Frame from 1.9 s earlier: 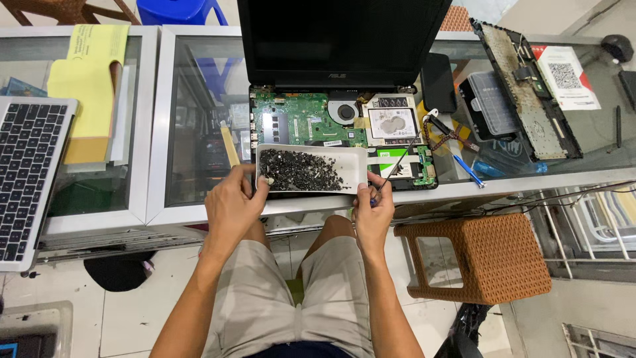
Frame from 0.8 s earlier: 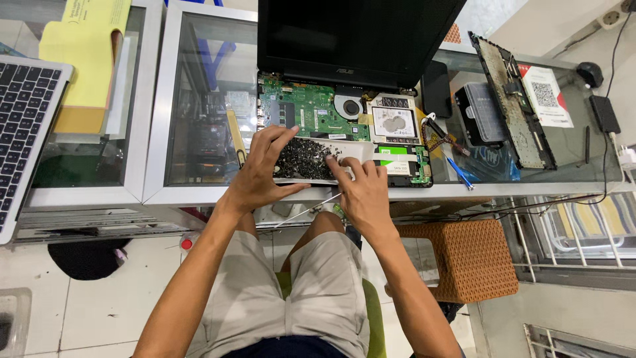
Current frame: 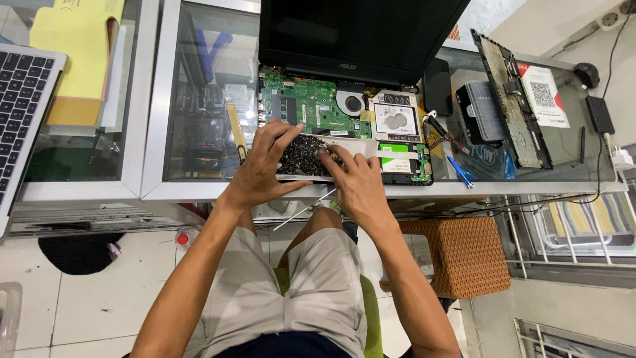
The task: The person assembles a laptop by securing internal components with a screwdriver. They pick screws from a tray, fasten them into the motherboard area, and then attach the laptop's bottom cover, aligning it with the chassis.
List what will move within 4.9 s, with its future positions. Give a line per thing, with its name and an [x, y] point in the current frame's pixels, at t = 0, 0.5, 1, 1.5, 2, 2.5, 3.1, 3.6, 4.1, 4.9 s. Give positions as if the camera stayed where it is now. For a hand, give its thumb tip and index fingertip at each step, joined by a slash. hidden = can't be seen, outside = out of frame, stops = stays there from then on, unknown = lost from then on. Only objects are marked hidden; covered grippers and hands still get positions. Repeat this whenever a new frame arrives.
white plastic tray of screws: [326, 158] [324, 158] [323, 158] [324, 158] [324, 158] [324, 159] [317, 157] [316, 156] [200, 111] [168, 125]
long blue-handled screwdriver: [326, 196] [321, 204] [330, 204] [326, 197] [324, 198] [324, 194] [308, 170] [311, 172] [407, 159] [353, 235]
left hand: [311, 179]/[304, 124] [309, 180]/[303, 125] [311, 179]/[303, 124] [310, 180]/[304, 125] [310, 179]/[303, 125] [311, 180]/[304, 125] [311, 180]/[302, 124] [310, 179]/[298, 122] [215, 143]/[137, 109] [304, 240]/[309, 232]
right hand: [340, 173]/[318, 154] [340, 185]/[318, 161] [352, 189]/[329, 165] [347, 174]/[326, 157] [342, 178]/[320, 161] [335, 173]/[321, 153] [316, 146]/[311, 145] [321, 152]/[325, 150] [377, 145]/[372, 148] [310, 229]/[308, 233]

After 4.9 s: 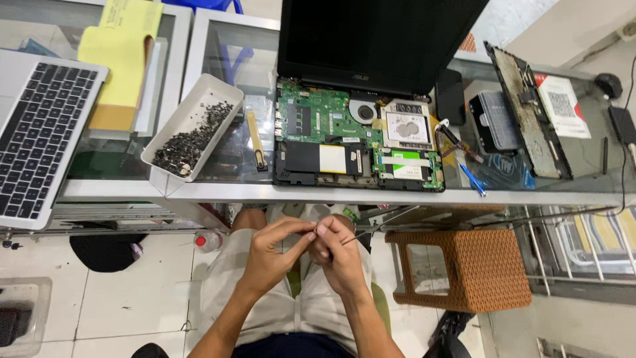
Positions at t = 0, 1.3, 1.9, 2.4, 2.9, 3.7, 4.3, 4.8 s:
long blue-handled screwdriver: [362, 234] [326, 223] [333, 211] [339, 194] [357, 160] [338, 141] [327, 121] [298, 112]
left hand: [313, 235]/[318, 227] [295, 180]/[301, 181] [292, 182]/[294, 184] [294, 171]/[295, 170] [297, 140]/[303, 137] [291, 158]/[293, 140] [288, 157]/[292, 141] [313, 170]/[308, 152]
right hand: [320, 227]/[317, 230] [337, 246]/[327, 227] [357, 240]/[347, 215] [369, 217]/[354, 194] [383, 164]/[387, 163] [349, 133]/[355, 136] [333, 109]/[341, 111] [306, 104]/[306, 91]

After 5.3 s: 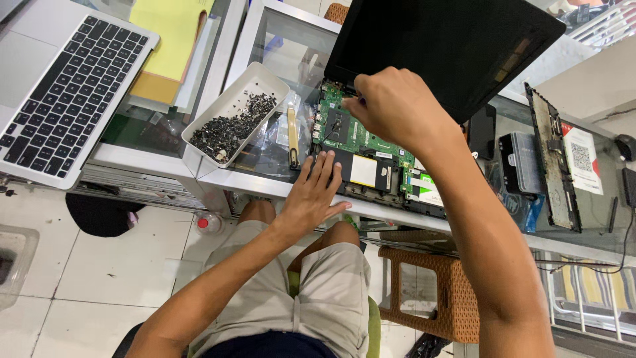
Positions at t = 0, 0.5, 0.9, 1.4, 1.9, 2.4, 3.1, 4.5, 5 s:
long blue-handled screwdriver: [340, 119] [339, 120] [341, 125] [342, 121] [342, 124] [343, 121] [342, 120] [348, 114] [364, 116]
left hand: [353, 204]/[339, 166] [353, 215]/[343, 163] [353, 216]/[343, 163] [353, 216]/[342, 163] [354, 216]/[341, 163] [354, 216]/[342, 163] [355, 215]/[342, 162] [318, 141]/[323, 136] [320, 142]/[320, 140]
right hand: [354, 102]/[366, 104] [335, 100]/[377, 108] [337, 117]/[364, 108] [339, 103]/[365, 100] [335, 122]/[360, 103] [336, 102]/[369, 101] [342, 105]/[360, 94] [356, 105]/[362, 91] [375, 105]/[389, 95]

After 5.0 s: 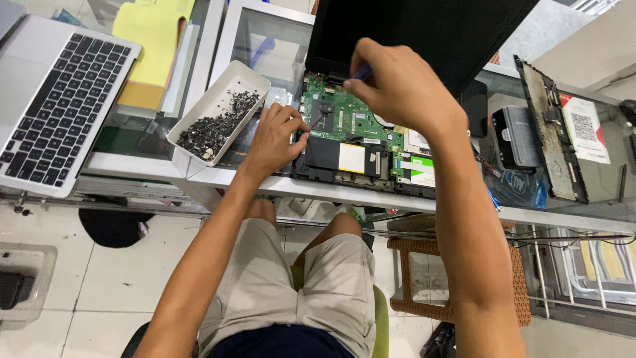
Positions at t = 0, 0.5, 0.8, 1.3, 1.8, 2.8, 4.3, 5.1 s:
white plastic tray of screws: [220, 112] [220, 112] [220, 112] [220, 112] [220, 112] [220, 112] [313, 194] [345, 241]
long blue-handled screwdriver: [338, 99] [402, 130] [372, 138] [373, 137] [373, 138] [373, 141] [406, 191] [473, 249]
left hand: [305, 133]/[305, 130] [304, 130]/[301, 122] [302, 130]/[299, 123] [305, 132]/[301, 121] [308, 131]/[303, 125] [302, 168]/[308, 156] [293, 237]/[312, 163] [345, 284]/[337, 252]
right hand: [347, 87]/[360, 75] [441, 147]/[439, 148] [397, 158]/[397, 159] [398, 160]/[397, 160] [398, 161]/[398, 161] [397, 180]/[393, 178] [398, 204]/[367, 182] [429, 250]/[408, 260]

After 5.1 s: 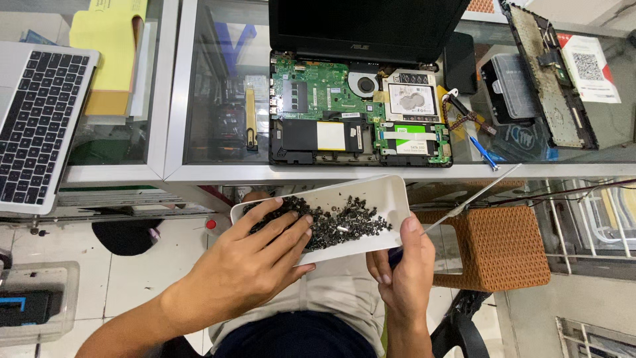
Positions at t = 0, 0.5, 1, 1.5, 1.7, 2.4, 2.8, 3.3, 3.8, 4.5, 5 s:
white plastic tray of screws: [323, 221] [329, 223] [327, 221] [317, 220] [314, 220] [310, 215] [309, 215] [248, 157] [205, 107] [197, 109] [197, 109]
long blue-handled screwdriver: [452, 213] [457, 214] [449, 213] [436, 211] [433, 211] [423, 208] [421, 207] [386, 140] [355, 82] [319, 156] [329, 157]
left hand: [318, 264]/[306, 234] [291, 212]/[304, 218] [318, 212]/[311, 208] [303, 199]/[304, 203] [302, 203]/[301, 205] [307, 204]/[300, 206] [288, 206]/[287, 200] [233, 148]/[227, 152] [191, 106]/[186, 115] [278, 107]/[288, 106] [288, 112]/[294, 111]
right hand: [407, 219]/[388, 232] [410, 221]/[390, 234] [403, 219]/[392, 235] [392, 218]/[378, 234] [388, 217]/[375, 232] [381, 213]/[374, 232] [378, 213]/[371, 230] [304, 130]/[299, 144] [344, 116]/[333, 108] [335, 187]/[325, 174] [348, 184]/[340, 168]

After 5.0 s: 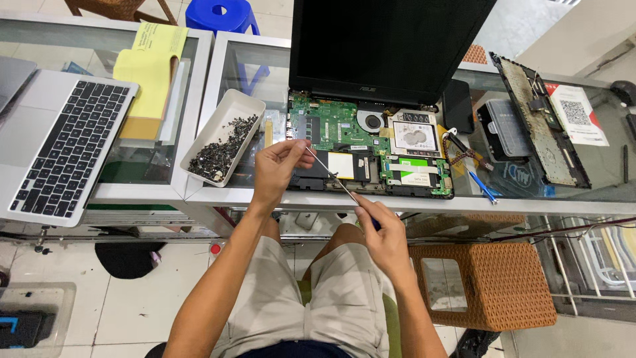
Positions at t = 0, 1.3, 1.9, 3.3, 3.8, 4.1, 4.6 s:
long blue-handled screwdriver: [341, 185] [333, 148] [298, 120] [294, 117] [296, 117] [299, 118] [295, 125]
left hand: [305, 143]/[310, 143] [301, 162]/[303, 145] [277, 143]/[283, 132] [303, 121]/[300, 116] [302, 119]/[303, 109] [288, 144]/[292, 127] [282, 164]/[280, 154]
right hand: [358, 210]/[351, 195] [349, 147]/[353, 146] [301, 96]/[318, 98] [281, 101]/[315, 96] [294, 109]/[309, 85] [293, 93]/[326, 87] [289, 97]/[330, 98]

